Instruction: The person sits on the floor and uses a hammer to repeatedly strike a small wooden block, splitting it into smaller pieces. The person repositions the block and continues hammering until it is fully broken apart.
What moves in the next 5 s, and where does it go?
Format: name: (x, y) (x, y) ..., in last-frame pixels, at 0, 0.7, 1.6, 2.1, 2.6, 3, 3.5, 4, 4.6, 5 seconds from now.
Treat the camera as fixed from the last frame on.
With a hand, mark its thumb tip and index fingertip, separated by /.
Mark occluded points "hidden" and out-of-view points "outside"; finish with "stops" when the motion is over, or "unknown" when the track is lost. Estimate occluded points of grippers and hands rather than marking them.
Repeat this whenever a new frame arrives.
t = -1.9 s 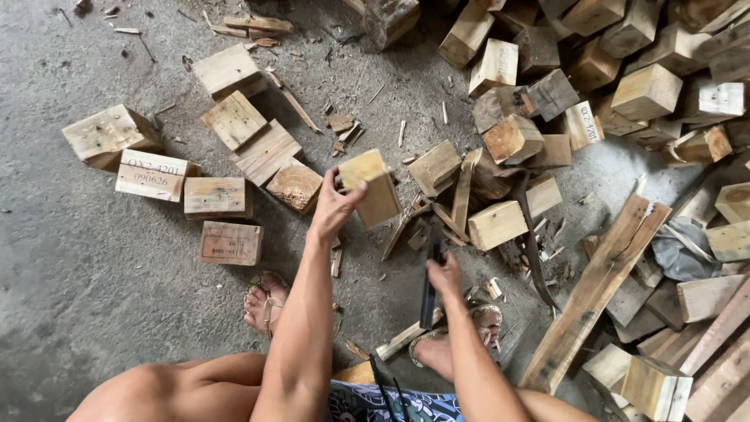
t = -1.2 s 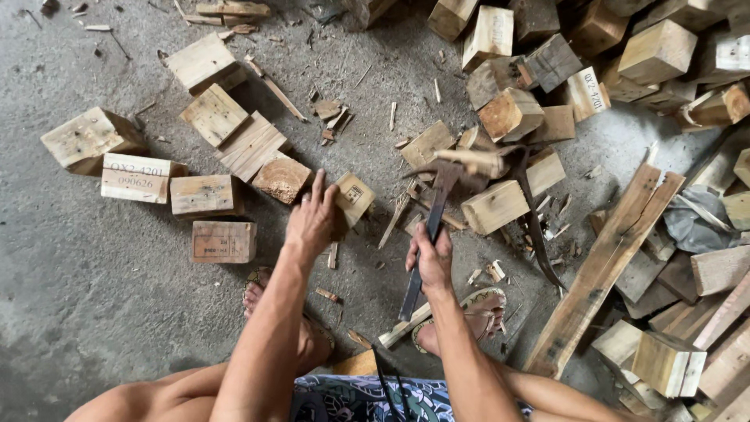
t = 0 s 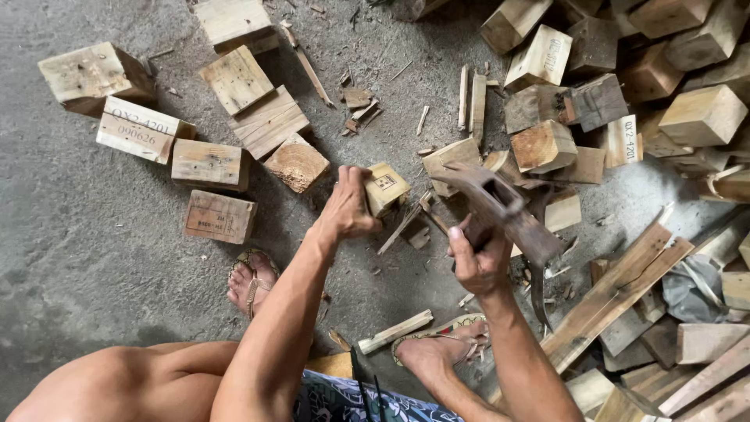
claw hammer with dark metal handle: (492, 217) (448, 220) (457, 217) (449, 245) (427, 277) (425, 290) (440, 298) (449, 308) (450, 340) (450, 340)
left hand: (373, 224)/(367, 176) (387, 207)/(374, 156) (391, 200)/(378, 147) (374, 211)/(364, 154) (373, 208)/(358, 156) (375, 214)/(358, 160) (382, 198)/(383, 159) (391, 198)/(363, 153) (380, 198)/(354, 174) (383, 203)/(355, 175)
right hand: (459, 232)/(458, 232) (457, 229)/(458, 224) (429, 224)/(432, 232) (427, 207)/(426, 218) (415, 225)/(413, 234) (412, 223)/(411, 231) (418, 230)/(416, 239) (421, 239)/(414, 254) (413, 238)/(430, 228) (392, 199)/(400, 194)

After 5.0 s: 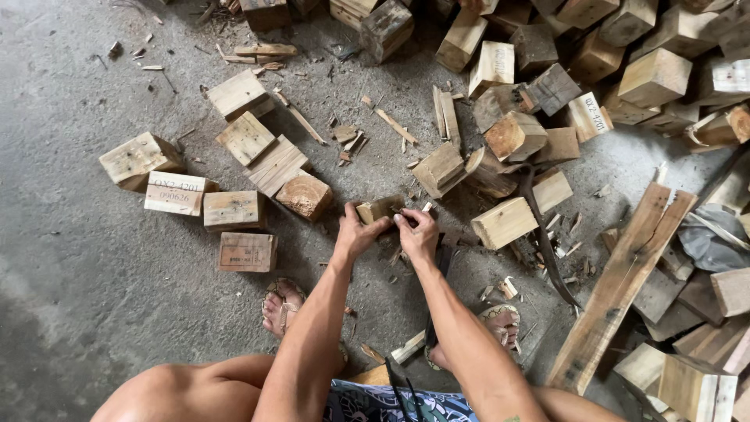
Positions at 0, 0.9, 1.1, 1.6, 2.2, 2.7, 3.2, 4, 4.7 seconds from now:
small pale wooden block with nailed board remnants: (379, 210) (385, 212) (388, 212) (383, 214) (386, 201) (396, 197) (397, 204) (386, 200) (376, 198)
left hand: (387, 218)/(360, 201) (396, 222)/(359, 204) (397, 224)/(361, 203) (384, 221)/(358, 205) (384, 226)/(366, 181) (378, 202)/(372, 185) (363, 192)/(382, 212) (379, 198)/(370, 213) (382, 231)/(348, 201)
right hand: (396, 214)/(403, 209) (402, 212)/(404, 212) (404, 211)/(404, 211) (445, 224)/(439, 233) (434, 269)/(457, 262) (432, 268)/(453, 262) (433, 269)/(453, 263) (432, 273)/(455, 263) (430, 266)/(439, 262)

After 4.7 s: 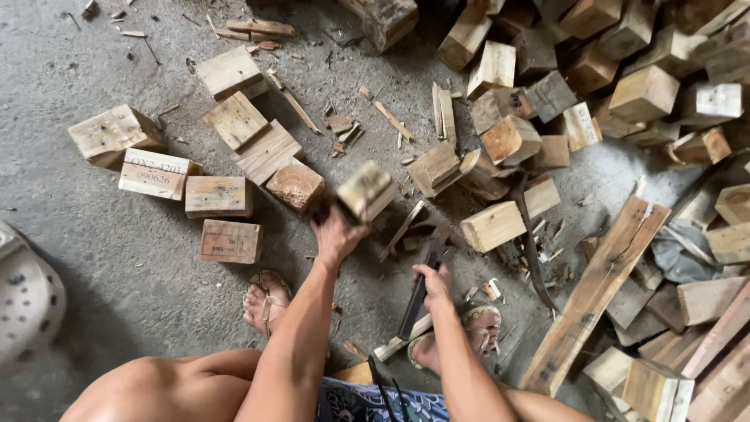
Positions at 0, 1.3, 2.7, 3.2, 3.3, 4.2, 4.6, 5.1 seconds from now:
small pale wooden block with nailed board remnants: (366, 192) (375, 197) (383, 196) (387, 197) (387, 196) (396, 200) stops
claw hammer with dark metal handle: (425, 272) (390, 198) (363, 166) (360, 188) (356, 200) (356, 180) (400, 210) (404, 199)
left hand: (370, 226)/(337, 193) (373, 218)/(350, 185) (370, 229)/(354, 183) (368, 226)/(359, 181) (361, 219)/(363, 177) (377, 229)/(367, 184) stops
right hand: (415, 264)/(424, 260) (410, 221)/(418, 224) (435, 221)/(445, 230) (438, 232)/(437, 231) (427, 230)/(436, 225) (452, 223)/(455, 209) (443, 229)/(455, 225) (442, 224)/(446, 230)

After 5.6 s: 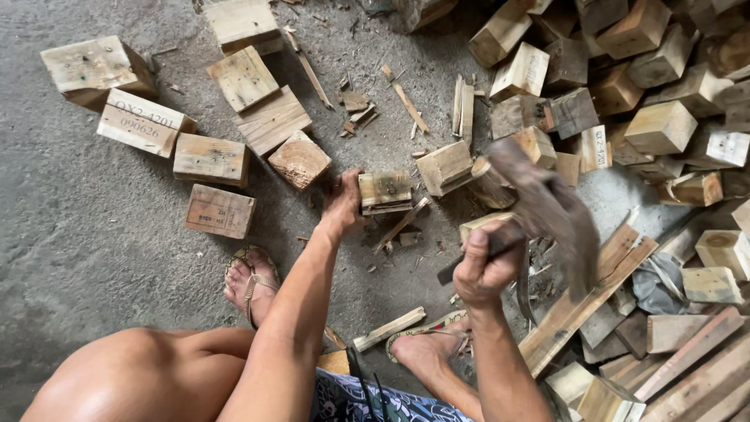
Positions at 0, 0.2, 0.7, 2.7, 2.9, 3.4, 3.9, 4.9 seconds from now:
small pale wooden block with nailed board remnants: (384, 192) (384, 193) (389, 196) (391, 180) (395, 181) (396, 181) (393, 185) (400, 181)
claw hammer with dark metal handle: (516, 229) (422, 221) (488, 249) (424, 203) (444, 216) (440, 216) (436, 186) (468, 158)
left hand: (369, 222)/(360, 170) (373, 221)/(360, 167) (372, 225)/(363, 174) (384, 212)/(363, 162) (379, 208)/(368, 160) (382, 209)/(368, 158) (374, 214)/(364, 157) (375, 206)/(373, 162)
right hand: (472, 239)/(471, 242) (419, 234)/(422, 245) (450, 243)/(447, 257) (413, 210)/(427, 212) (435, 217)/(441, 224) (425, 216)/(437, 219) (433, 211)/(435, 203) (462, 180)/(479, 168)

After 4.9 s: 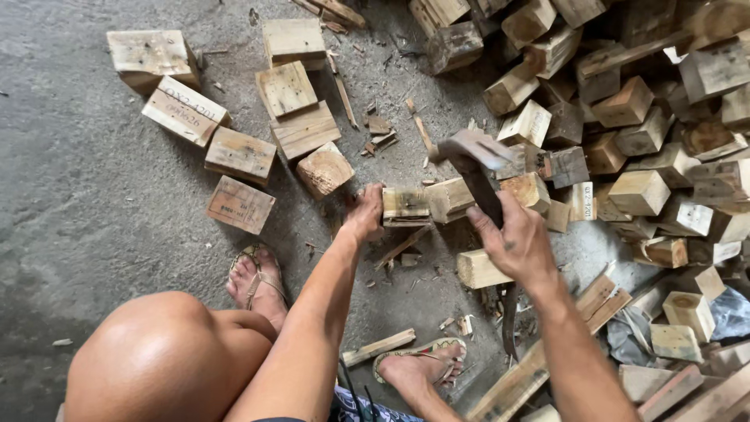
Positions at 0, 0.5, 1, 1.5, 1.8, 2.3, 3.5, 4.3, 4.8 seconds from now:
claw hammer with dark metal handle: (482, 190) (466, 217) (442, 223) (439, 231) (538, 225) (487, 234) (443, 239) (494, 230) (440, 237)
left hand: (379, 227)/(383, 184) (381, 228)/(384, 188) (384, 232)/(383, 187) (383, 239)/(381, 192) (379, 237)/(381, 192) (381, 233)/(380, 188) (380, 226)/(373, 179) (374, 224)/(368, 180) (384, 223)/(368, 175)
right hand: (475, 208)/(490, 200) (458, 229)/(471, 234) (436, 236)/(448, 235) (427, 234)/(443, 234) (509, 242)/(497, 246) (466, 242)/(464, 251) (423, 245)/(435, 253) (482, 254)/(465, 258) (423, 233)/(425, 244)

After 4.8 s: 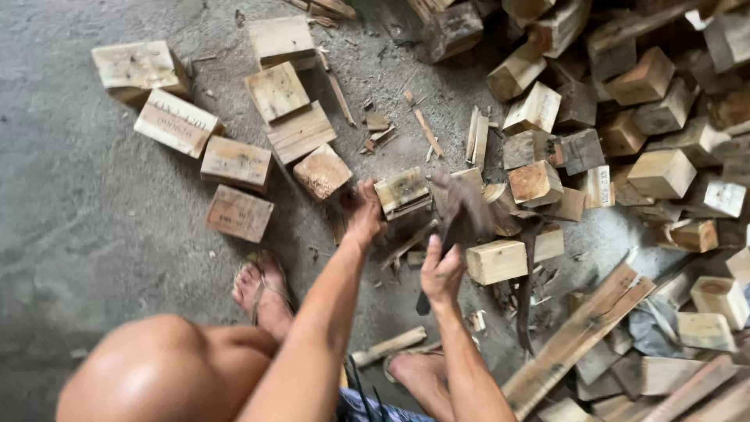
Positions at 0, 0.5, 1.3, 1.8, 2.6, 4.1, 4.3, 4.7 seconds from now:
claw hammer with dark metal handle: (448, 231) (465, 245) (435, 233) (645, 304) (430, 232) (420, 228) (454, 235) (503, 304)
left hand: (391, 218)/(372, 170) (398, 258)/(389, 229) (390, 232)/(380, 182) (388, 234)/(375, 190) (392, 237)/(380, 192) (379, 215)/(370, 175) (382, 220)/(367, 173) (384, 227)/(367, 180)
right hand: (430, 229)/(433, 239) (462, 249)/(451, 263) (426, 239)/(422, 253) (652, 311)/(611, 286) (418, 230)/(419, 237) (404, 257)/(418, 259) (434, 259)/(437, 260) (455, 237)/(463, 235)

